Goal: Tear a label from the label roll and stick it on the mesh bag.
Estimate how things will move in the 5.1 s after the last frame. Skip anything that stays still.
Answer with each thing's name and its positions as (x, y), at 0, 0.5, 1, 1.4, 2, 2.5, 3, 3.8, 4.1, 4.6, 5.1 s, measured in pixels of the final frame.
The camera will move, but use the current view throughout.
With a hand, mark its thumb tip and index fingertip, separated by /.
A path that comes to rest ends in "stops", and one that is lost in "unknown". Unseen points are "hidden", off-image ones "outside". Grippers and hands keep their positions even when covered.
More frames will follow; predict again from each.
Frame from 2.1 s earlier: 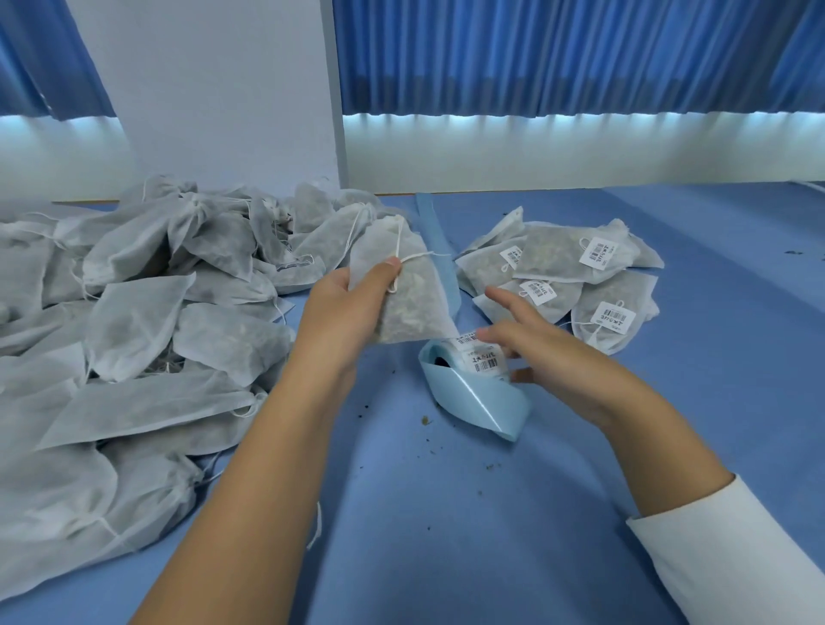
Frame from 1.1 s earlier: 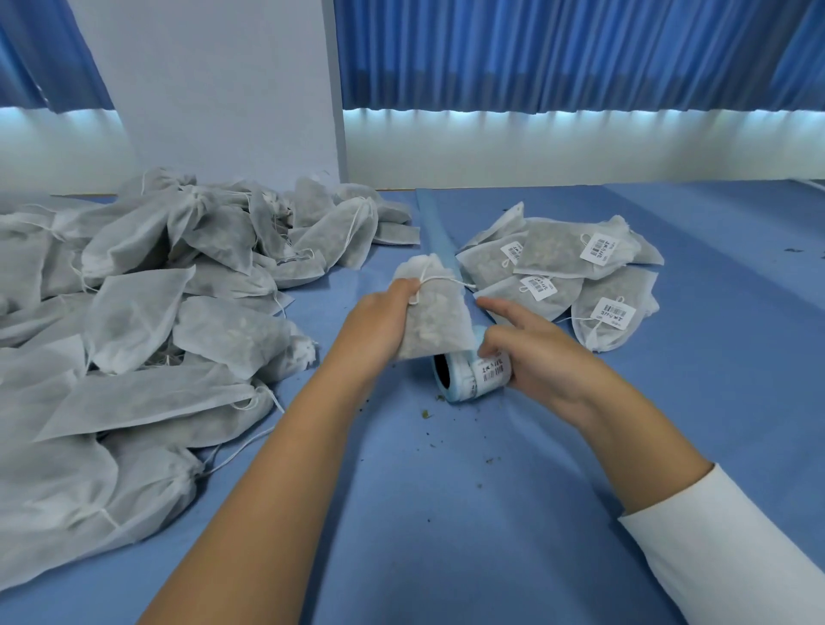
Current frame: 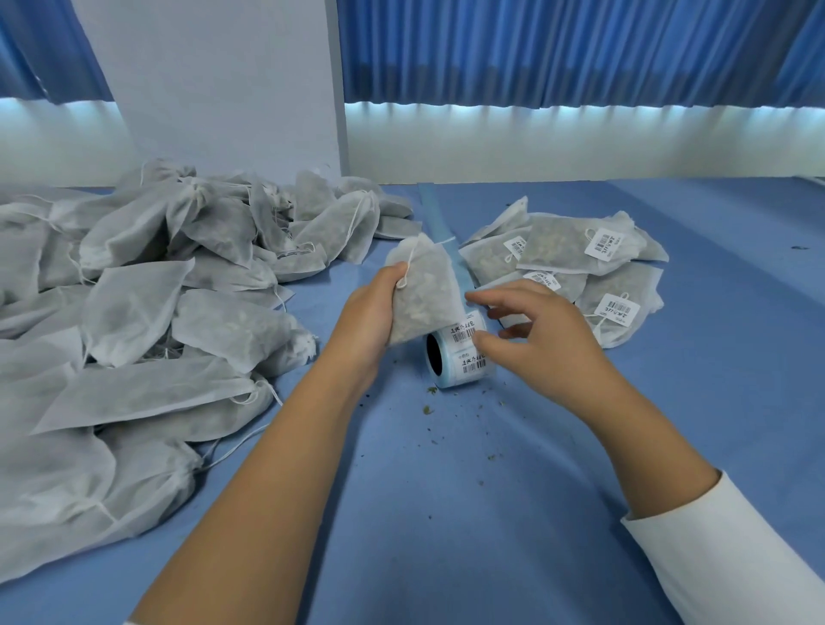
white mesh drawstring bag: (423, 290) (422, 290) (426, 287) (426, 287) (430, 289) (425, 293) (412, 273) (471, 301) (474, 303) (479, 303) (482, 298)
white barcode label: (467, 327) (470, 340) (471, 335) (468, 336) (475, 333) (471, 332) (509, 263) (481, 280) (489, 286) (487, 282) (488, 273)
left hand: (403, 268)/(423, 280) (402, 264)/(421, 279) (409, 260)/(427, 278) (409, 263)/(428, 283) (413, 266)/(433, 286) (402, 267)/(418, 286) (394, 245)/(399, 267) (474, 296)/(464, 279) (482, 301)/(470, 282) (463, 266)/(469, 283) (459, 252)/(466, 288)
right hand: (475, 334)/(463, 297) (468, 347)/(462, 322) (469, 338)/(468, 323) (469, 339)/(474, 329) (474, 335)/(471, 325) (478, 330)/(480, 327) (512, 279)/(522, 261) (491, 286)/(529, 209) (484, 289)/(525, 220) (491, 278)/(519, 245) (489, 282)/(477, 275)

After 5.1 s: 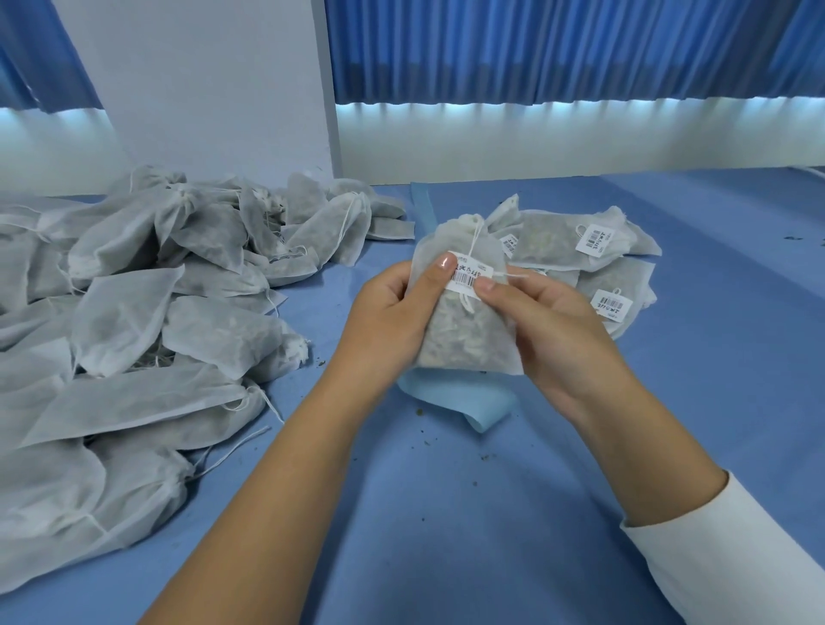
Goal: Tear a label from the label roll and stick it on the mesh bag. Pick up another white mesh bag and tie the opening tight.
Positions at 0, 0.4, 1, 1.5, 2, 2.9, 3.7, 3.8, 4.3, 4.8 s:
white mesh drawstring bag: (465, 299) (418, 285) (521, 241) stops
white mesh drawstring bag: (222, 334) (222, 334) (213, 331) (375, 277) (425, 263) (425, 329) (386, 360) (373, 368) (391, 377) (383, 378)
white barcode label: (468, 274) (421, 259) (525, 243) stops
left hand: (446, 252)/(455, 288) (391, 245)/(420, 275) (306, 355)/(292, 333) (354, 258)/(375, 232) (347, 261)/(372, 234) (453, 304)/(478, 293) (435, 269)/(447, 261) (427, 280)/(444, 272) (448, 299)/(459, 331) (436, 286)/(442, 314)
right hand: (476, 282)/(465, 275) (450, 316)/(473, 302) (484, 295)/(472, 264) (476, 303)/(473, 265) (468, 294)/(457, 281) (462, 301)/(442, 316) (447, 316)/(434, 324) (452, 311)/(440, 316) (472, 296)/(477, 274) (445, 318)/(464, 305)

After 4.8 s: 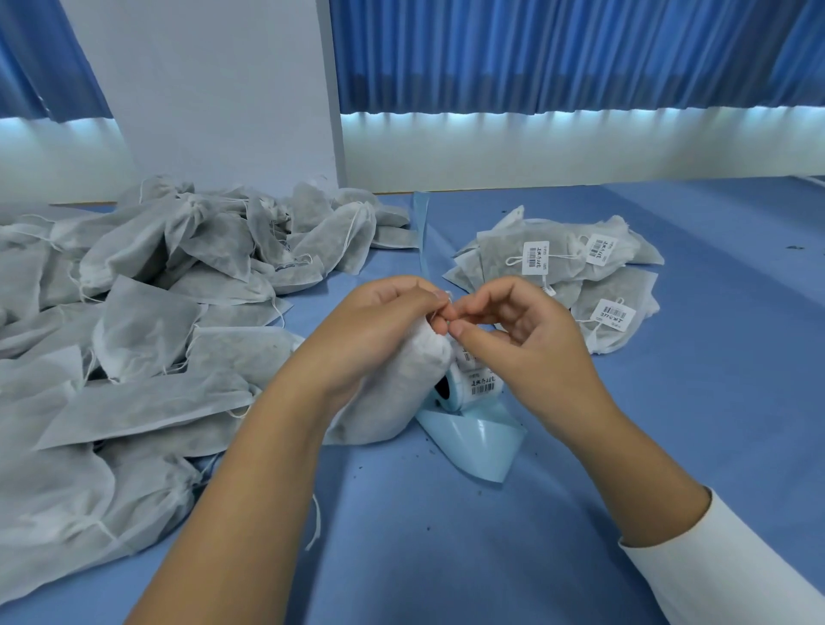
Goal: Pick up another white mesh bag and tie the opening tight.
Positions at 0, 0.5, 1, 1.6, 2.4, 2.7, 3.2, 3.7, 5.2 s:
white mesh drawstring bag: (392, 388) (389, 388) (400, 395) (400, 403) (409, 402) (404, 396) (407, 406) (405, 405) (406, 377)
left hand: (442, 296)/(448, 324) (444, 304)/(454, 322) (459, 302)/(460, 318) (453, 312)/(446, 332) (449, 307)/(457, 328) (448, 303)/(458, 319) (448, 298)/(457, 321) (453, 307)/(464, 323) (349, 257)/(382, 271)
right hand: (451, 328)/(469, 315) (450, 328)/(472, 316) (458, 324)/(482, 312) (464, 326)/(452, 323) (454, 329)/(454, 308) (456, 322)/(451, 309) (463, 311)/(461, 307) (474, 299)/(472, 297) (437, 339)/(431, 335)

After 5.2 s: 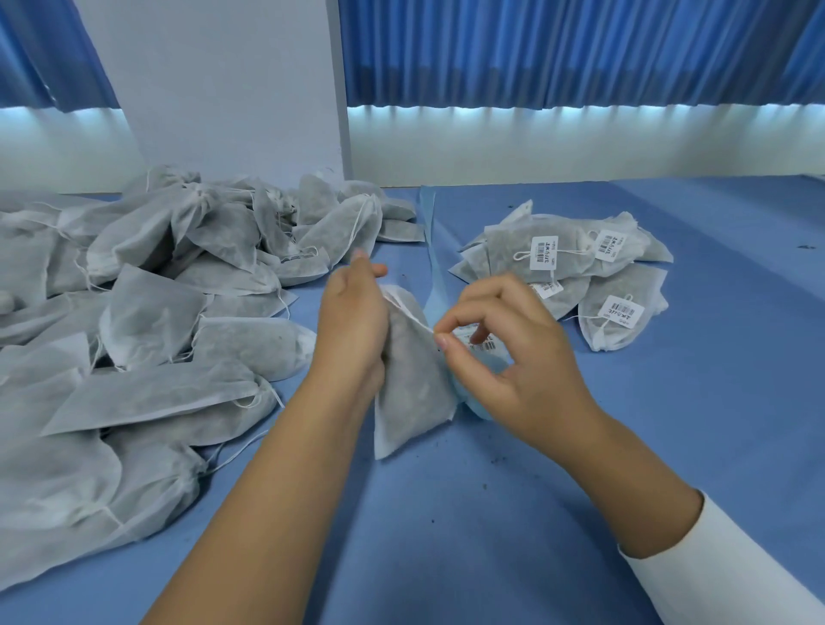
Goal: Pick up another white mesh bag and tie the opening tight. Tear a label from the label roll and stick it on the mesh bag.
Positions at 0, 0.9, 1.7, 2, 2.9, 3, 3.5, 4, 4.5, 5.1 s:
white mesh drawstring bag: (412, 370) (458, 291) (416, 286) (401, 284) (429, 331) (423, 339) (407, 322) (393, 310) (399, 312) (411, 317)
left hand: (356, 249)/(390, 263) (433, 253)/(458, 273) (414, 268)/(415, 286) (396, 263)/(401, 281) (430, 308)/(431, 330) (427, 312)/(426, 336) (405, 298)/(403, 320) (393, 287)/(388, 312) (398, 291)/(392, 317) (409, 295)/(403, 320)
right hand: (444, 331)/(438, 328) (481, 288)/(476, 288) (509, 319)/(502, 261) (476, 346)/(483, 302) (471, 283)/(452, 290) (461, 291)/(437, 299) (429, 287)/(438, 297) (433, 248)/(443, 284) (408, 259)/(406, 273) (451, 229)/(443, 234)

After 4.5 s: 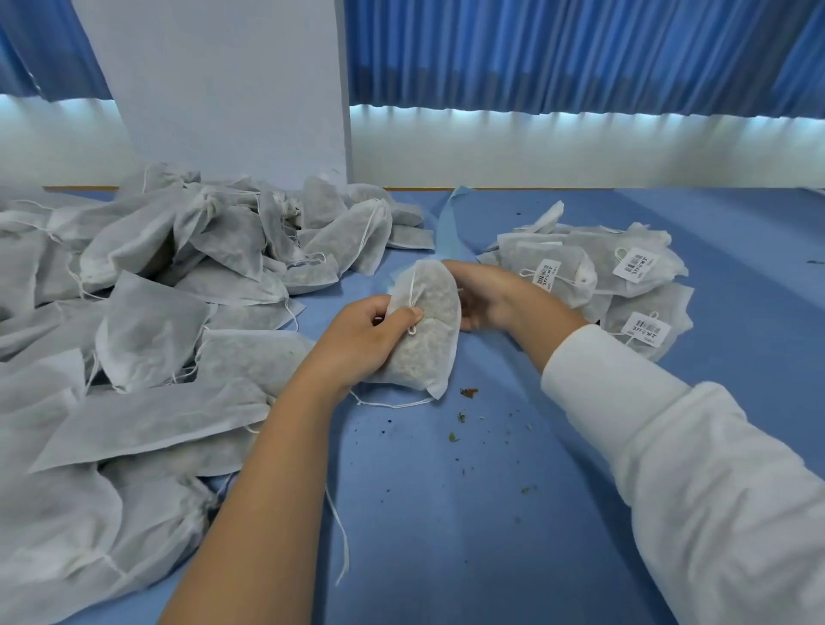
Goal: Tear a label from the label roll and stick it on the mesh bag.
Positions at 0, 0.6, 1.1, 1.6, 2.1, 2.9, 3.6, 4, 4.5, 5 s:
blue roll of barcode labels: hidden hidden hidden (453, 334) (451, 348) (464, 357) (469, 358) (474, 363) stops
white mesh drawstring bag: (420, 329) (433, 334) (413, 316) (412, 317) (380, 297) (414, 308) (422, 313) stops
white barcode label: hidden hidden hidden hidden (441, 330) (461, 338) (468, 340) (476, 340) (474, 349) (518, 284)
left hand: (419, 305)/(413, 333) (431, 310)/(426, 337) (405, 293)/(419, 309) (400, 296)/(426, 306) (374, 281)/(408, 289) (401, 288)/(432, 298) (406, 293)/(450, 313) (425, 285)/(438, 300) (424, 288)/(438, 303) (419, 289)/(433, 303)
right hand: (424, 269)/(420, 284) (467, 238)/(460, 243) (442, 281)/(441, 295) (458, 329)/(457, 275) (465, 371)/(447, 308) (462, 352)/(459, 310) (472, 345)/(466, 315) (478, 339)/(475, 321) (485, 335)/(482, 332) (534, 290)/(537, 291)

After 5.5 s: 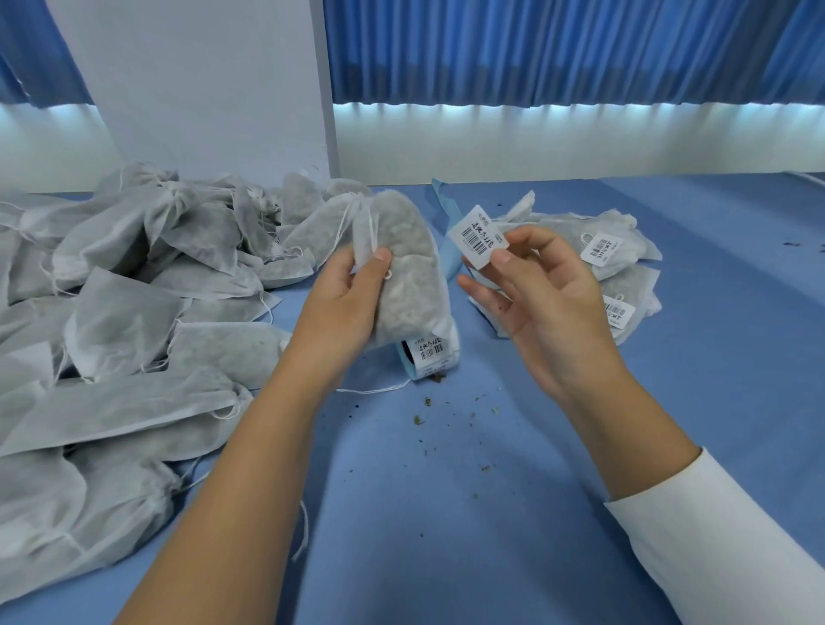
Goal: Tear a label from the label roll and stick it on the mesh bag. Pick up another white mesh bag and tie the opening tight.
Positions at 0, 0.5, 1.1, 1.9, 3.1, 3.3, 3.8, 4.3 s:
white mesh drawstring bag: (405, 269) (438, 299) (445, 311) (445, 303) (543, 223) stops
white mesh drawstring bag: (227, 352) (227, 352) (227, 352) (227, 352) (204, 346) (223, 357) (355, 382) (349, 386)
white barcode label: (477, 237) (450, 271) (451, 287) (451, 274) hidden hidden hidden hidden
left hand: (383, 247)/(392, 263) (446, 305)/(438, 281) (463, 292)/(455, 291) (435, 273)/(437, 279) (304, 362)/(314, 358) (342, 346)/(332, 352) (413, 310)/(413, 319) (396, 311)/(403, 331)
right hand: (489, 256)/(498, 246) (470, 272)/(474, 250) (456, 285)/(480, 268) (458, 281)/(438, 282) (478, 283)/(468, 264) (462, 297)/(453, 284) (408, 331)/(398, 312) (443, 306)/(433, 301)

